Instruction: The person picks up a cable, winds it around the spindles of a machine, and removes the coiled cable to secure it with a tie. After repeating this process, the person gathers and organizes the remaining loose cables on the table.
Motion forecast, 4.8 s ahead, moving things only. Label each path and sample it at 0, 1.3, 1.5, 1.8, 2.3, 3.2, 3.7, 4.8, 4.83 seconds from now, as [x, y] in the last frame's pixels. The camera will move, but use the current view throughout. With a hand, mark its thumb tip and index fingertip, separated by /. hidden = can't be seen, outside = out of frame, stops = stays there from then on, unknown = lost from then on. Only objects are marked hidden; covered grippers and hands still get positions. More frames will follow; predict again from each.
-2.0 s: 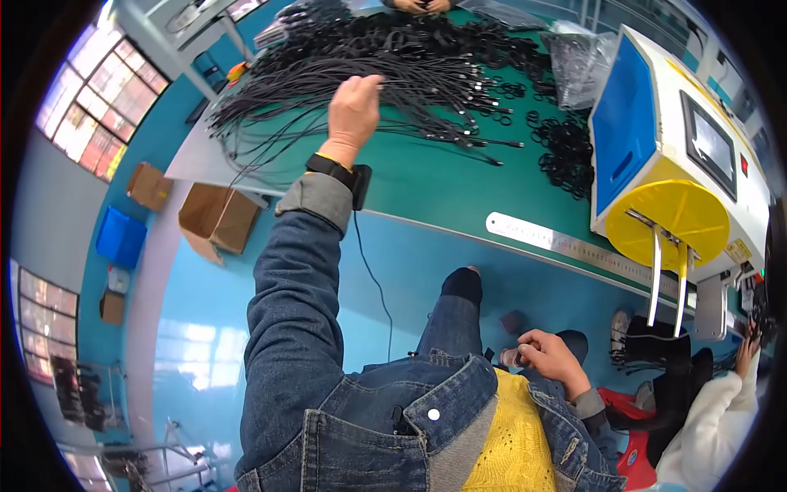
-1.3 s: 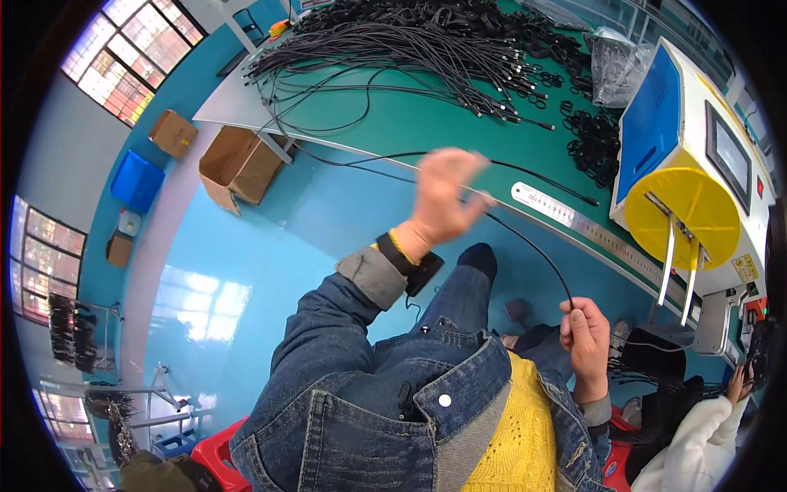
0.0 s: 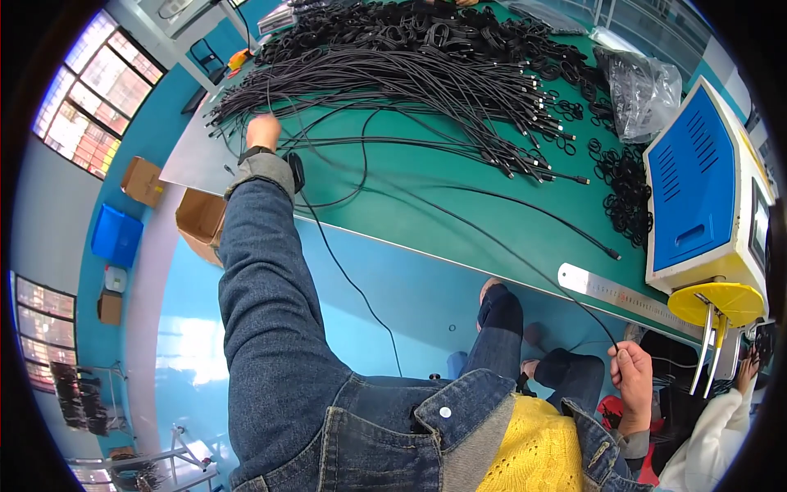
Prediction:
black cable: [430, 205] [491, 220] [520, 243] [557, 215] [530, 267] [491, 300] [615, 405] [627, 323] [622, 324]
black cable: [455, 187] [455, 187] [455, 187] [478, 166] [457, 219] [463, 186] stops
left hand: [273, 116]/[266, 121] [390, 167]/[402, 150] [488, 207]/[500, 188] [513, 195]/[518, 181] [525, 263]/[537, 249] [516, 274]/[507, 270] [629, 422]/[640, 416] [704, 314]/[705, 302] [701, 314]/[702, 303]
right hand: [620, 350]/[611, 356] [613, 359]/[602, 365] [619, 357]/[608, 362] [618, 343]/[608, 346] [626, 271]/[615, 274] [588, 398]/[585, 394] [666, 425]/[679, 415] [701, 325]/[700, 327] [694, 334]/[693, 336]

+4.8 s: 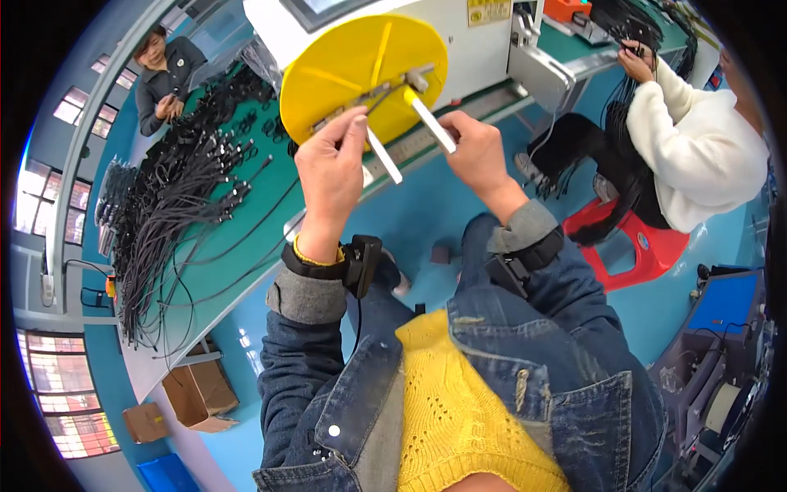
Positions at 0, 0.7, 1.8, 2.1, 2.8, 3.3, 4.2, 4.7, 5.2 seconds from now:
black cable: [295, 231] [354, 128] [422, 128] [440, 139] [402, 131] [397, 128] [399, 136] [403, 135] [413, 124]
left hand: [362, 122]/[361, 113] [352, 147]/[345, 129] [411, 140]/[409, 117] [432, 136]/[436, 118] [414, 160]/[407, 145] [412, 163]/[404, 146] [379, 172]/[381, 153] [370, 174]/[369, 147] [425, 147]/[376, 96]
right hand: [433, 123]/[443, 123] [472, 221]/[473, 224] [439, 156]/[440, 152] [433, 151]/[431, 149] [436, 147]/[443, 121] [438, 140]/[437, 130] [435, 171]/[434, 168] [448, 142]/[441, 123] [445, 144]/[445, 94]

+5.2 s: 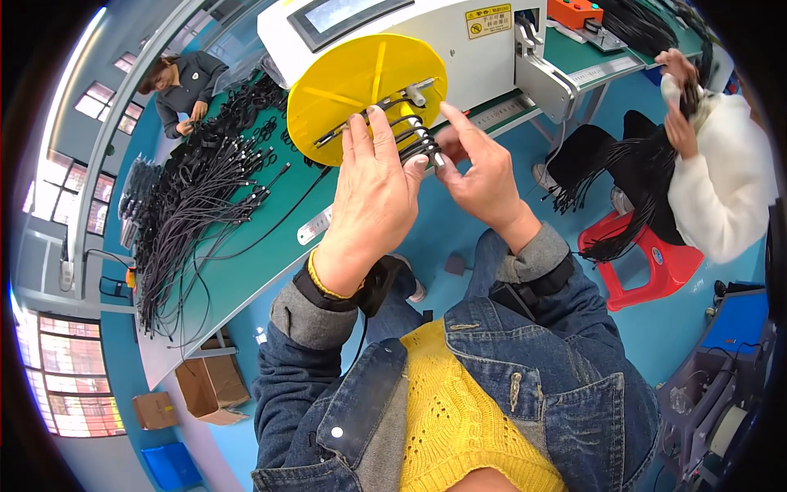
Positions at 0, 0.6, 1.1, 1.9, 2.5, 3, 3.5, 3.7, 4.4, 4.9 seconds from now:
black cable: [412, 139] [408, 140] [424, 145] [419, 269] [423, 271] [395, 278] [404, 272] [397, 285] [401, 281] [394, 277]
left hand: [423, 162]/[376, 113] [417, 157]/[376, 126] [415, 162]/[395, 160] [420, 250]/[406, 225] [436, 290]/[442, 275] [407, 281]/[421, 277] [421, 275]/[430, 281] [399, 275]/[417, 287] [416, 281]/[422, 290] [408, 276]/[414, 290]
right hand: [444, 158]/[442, 110] [421, 165]/[415, 99] [421, 158]/[432, 127] [429, 248]/[423, 233] [430, 261]/[424, 245] [408, 266]/[402, 249] [411, 266]/[411, 247] [405, 262]/[404, 246] [405, 270]/[405, 256] [402, 264]/[398, 255]

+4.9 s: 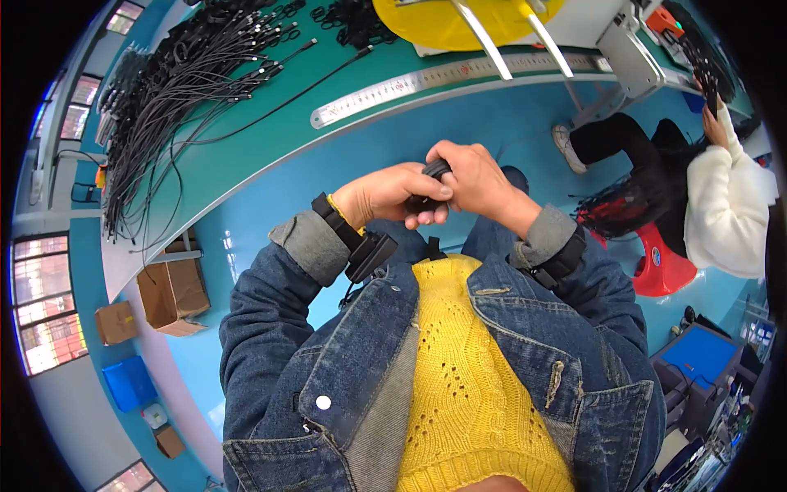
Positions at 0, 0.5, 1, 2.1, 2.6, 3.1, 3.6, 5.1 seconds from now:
black cable: [429, 186] [385, 181] [318, 164] [311, 148] [371, 151] [413, 175] [374, 167] [391, 197]
small black elastic tie: hidden hidden hidden [342, 136] [404, 131] [391, 151] [378, 169] hidden
left hand: [451, 189]/[451, 206] [405, 199]/[397, 207] [340, 171]/[342, 172] [339, 143]/[337, 137] [399, 166]/[399, 157] [425, 207]/[428, 195] [368, 173]/[404, 155] [391, 159]/[406, 193]
right hand: [440, 173]/[436, 162] [389, 172]/[387, 162] [312, 78]/[308, 68] [342, 139]/[347, 145] [415, 146]/[396, 131] [422, 195]/[401, 165] [421, 124]/[420, 139] [401, 175]/[406, 167]

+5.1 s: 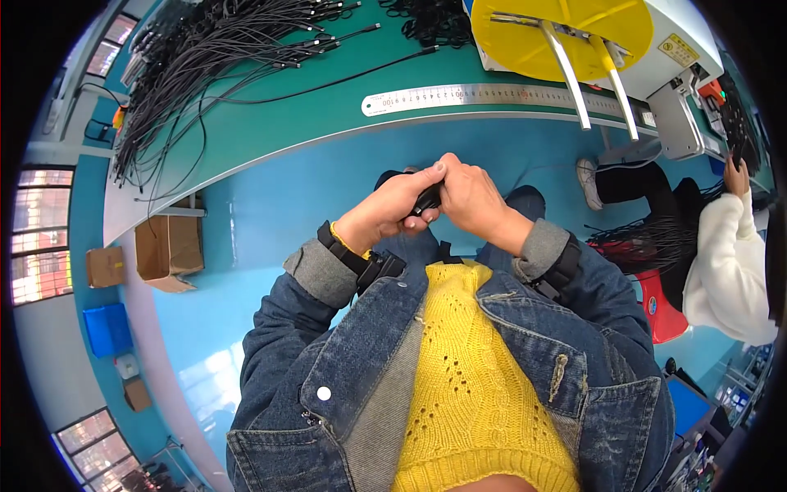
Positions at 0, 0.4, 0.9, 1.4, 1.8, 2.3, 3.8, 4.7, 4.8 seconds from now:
black cable: [427, 199] [432, 183] [435, 209] [223, 30] hidden hidden hidden hidden hidden
black cable: [277, 97] [277, 97] [277, 97] [277, 97] [265, 108] [273, 141] [405, 88] [419, 76] [550, 54]
left hand: [436, 162]/[443, 199] [440, 201]/[437, 205] [457, 225]/[445, 219] [238, 36]/[236, 28] [373, 90]/[366, 82] [416, 143]/[415, 136] [566, 55]/[564, 49] [530, 52]/[526, 38] [537, 64]/[536, 46]
right hand: [440, 179]/[447, 173] [437, 180]/[444, 170] [424, 189]/[440, 186] [446, 217]/[453, 210] [457, 216]/[464, 208] [527, 163]/[534, 137] [593, 68]/[597, 67] [564, 197]/[558, 200] [564, 197]/[558, 200]

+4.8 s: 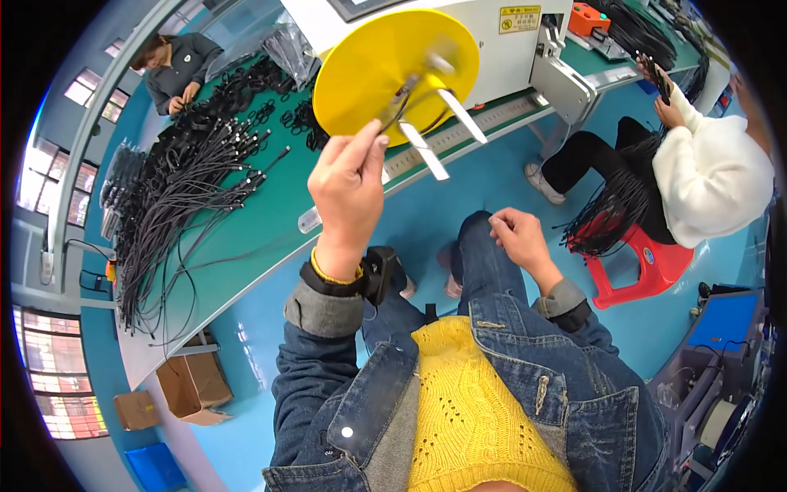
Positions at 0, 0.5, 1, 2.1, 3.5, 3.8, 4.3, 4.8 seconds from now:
black cable: [391, 123] [423, 114] [446, 106] [443, 122] [375, 295] [374, 286] [384, 288] [386, 293]
left hand: [383, 140]/[376, 126] [398, 169]/[392, 148] [443, 139]/[435, 119] [437, 149]/[425, 129] [406, 290]/[409, 294] [382, 273]/[395, 290] [397, 284]/[407, 301] [398, 297]/[411, 306]
right hand: [495, 220]/[493, 224] [491, 218]/[489, 224] [477, 154]/[472, 152] [439, 149]/[454, 119] [389, 274]/[382, 264] [376, 275]/[376, 266] [392, 281]/[391, 276] [392, 282]/[390, 282]

